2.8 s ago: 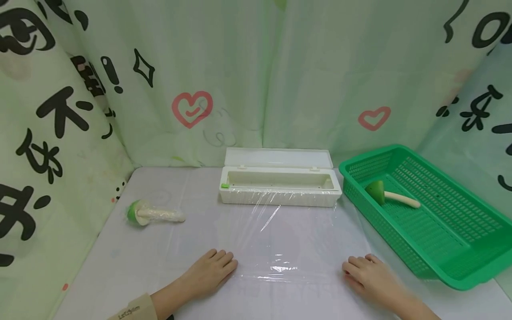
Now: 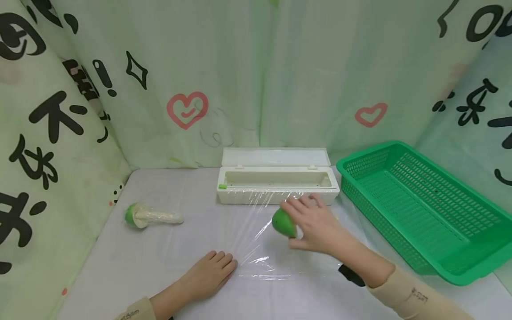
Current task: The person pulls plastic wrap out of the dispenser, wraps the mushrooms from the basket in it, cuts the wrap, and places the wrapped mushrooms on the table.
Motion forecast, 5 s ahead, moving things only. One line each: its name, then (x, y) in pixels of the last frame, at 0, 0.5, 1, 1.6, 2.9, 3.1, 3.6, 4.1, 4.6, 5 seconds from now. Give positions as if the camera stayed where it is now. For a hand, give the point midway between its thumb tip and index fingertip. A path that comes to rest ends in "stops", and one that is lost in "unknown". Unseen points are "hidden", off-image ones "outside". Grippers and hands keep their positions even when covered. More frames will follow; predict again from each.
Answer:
green-capped mushroom: (293, 225) (266, 252) (267, 251) (272, 252) (272, 252) (272, 252) (272, 239) (271, 231) (272, 223) (272, 220)
clear plastic wrap: (268, 244) (288, 222) (291, 223) (274, 229) (283, 233) (283, 232) (281, 225) (281, 220) stops
left hand: (241, 267) (241, 267) (241, 267) (241, 267) (240, 272) (241, 268) (240, 250) (239, 227) (241, 210) (245, 208)
right hand: (291, 219) (264, 249) (264, 247) (278, 241) (335, 270) (335, 263) (333, 240) (331, 223) (326, 216) (322, 216)

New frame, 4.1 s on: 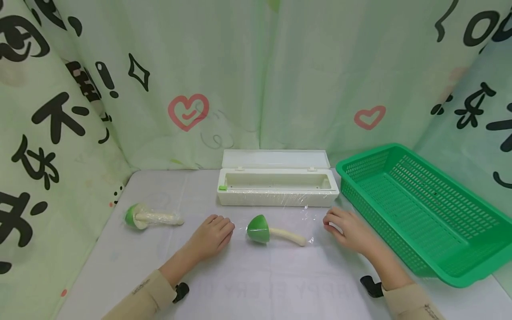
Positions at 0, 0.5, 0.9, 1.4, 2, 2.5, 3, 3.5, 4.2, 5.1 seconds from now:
green-capped mushroom: (271, 232) (272, 224) (272, 222) (271, 221) (269, 222) (270, 216) (271, 216) (271, 215) (273, 217) (274, 212)
clear plastic wrap: (281, 221) (281, 220) (281, 218) (280, 218) (280, 214) (278, 209) stops
left hand: (239, 228) (241, 211) (245, 210) (250, 213) (249, 213) (249, 208) (272, 215) stops
right hand: (330, 225) (325, 217) (321, 218) (321, 221) (284, 231) (282, 222) (282, 219) (283, 218) (286, 220) (289, 212)

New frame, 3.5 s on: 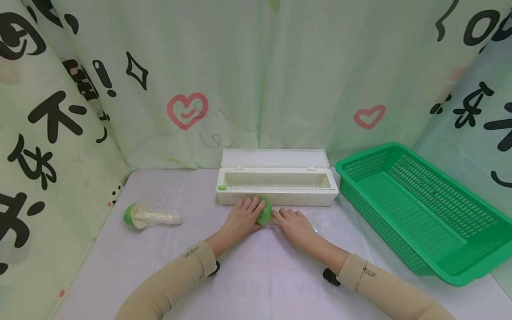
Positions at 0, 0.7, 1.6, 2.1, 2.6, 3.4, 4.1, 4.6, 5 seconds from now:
green-capped mushroom: (270, 214) (272, 217) (273, 211) (276, 203) (277, 202) (281, 203) (283, 194) stops
clear plastic wrap: (278, 208) (279, 205) (278, 205) (280, 199) (282, 195) (287, 195) (288, 192) (289, 192) (291, 195)
left hand: (270, 213) (271, 216) (272, 212) (275, 202) (276, 203) (278, 203) (279, 194) stops
right hand: (283, 217) (285, 219) (288, 212) (292, 202) (295, 203) (300, 202) (303, 192) (307, 190) (307, 193)

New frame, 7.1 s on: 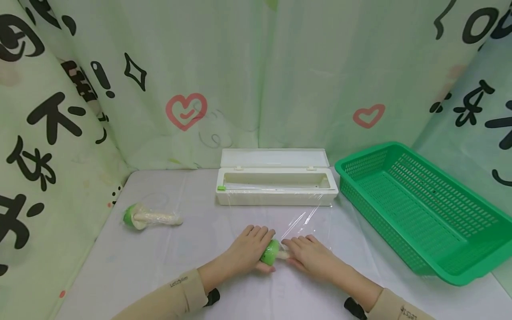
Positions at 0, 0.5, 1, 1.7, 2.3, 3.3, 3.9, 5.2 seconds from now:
green-capped mushroom: (278, 253) (276, 240) (272, 232) (273, 222) (271, 215) stops
clear plastic wrap: (283, 221) (282, 217) (281, 212) (276, 206) (276, 202) (268, 205) (256, 207) (256, 207)
left hand: (281, 248) (277, 235) (277, 234) (273, 220) (272, 215) (249, 189) (233, 188) (231, 189)
right hand: (292, 249) (291, 247) (289, 235) (286, 222) (284, 214) (282, 209) (241, 182) (239, 186)

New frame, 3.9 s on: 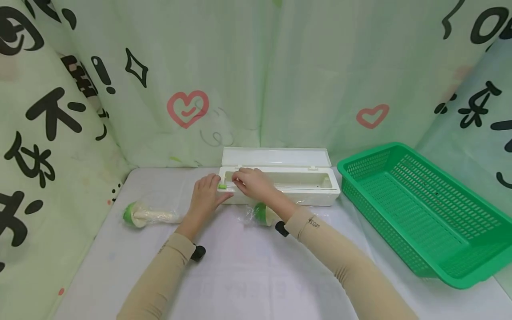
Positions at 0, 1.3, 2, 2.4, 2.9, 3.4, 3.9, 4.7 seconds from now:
right hand: (242, 181) (240, 185) (249, 186) (254, 187) (290, 187) (316, 188) (341, 189) (322, 192)

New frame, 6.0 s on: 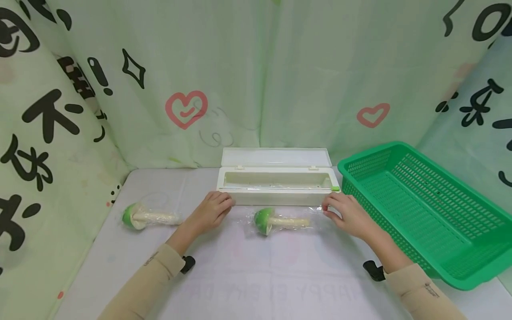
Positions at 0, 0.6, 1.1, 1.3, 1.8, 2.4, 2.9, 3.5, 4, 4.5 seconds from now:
clear plastic wrap: (282, 219) (283, 222) (283, 222) (283, 222) (274, 222) stops
left hand: (241, 205) (247, 230) (256, 232) (256, 231) (256, 230) (256, 218) (255, 219) (270, 217) (278, 220) (274, 220)
right hand: (329, 211) (327, 230) (316, 233) (313, 224) (284, 219) (281, 215) (281, 215) (282, 216) stops

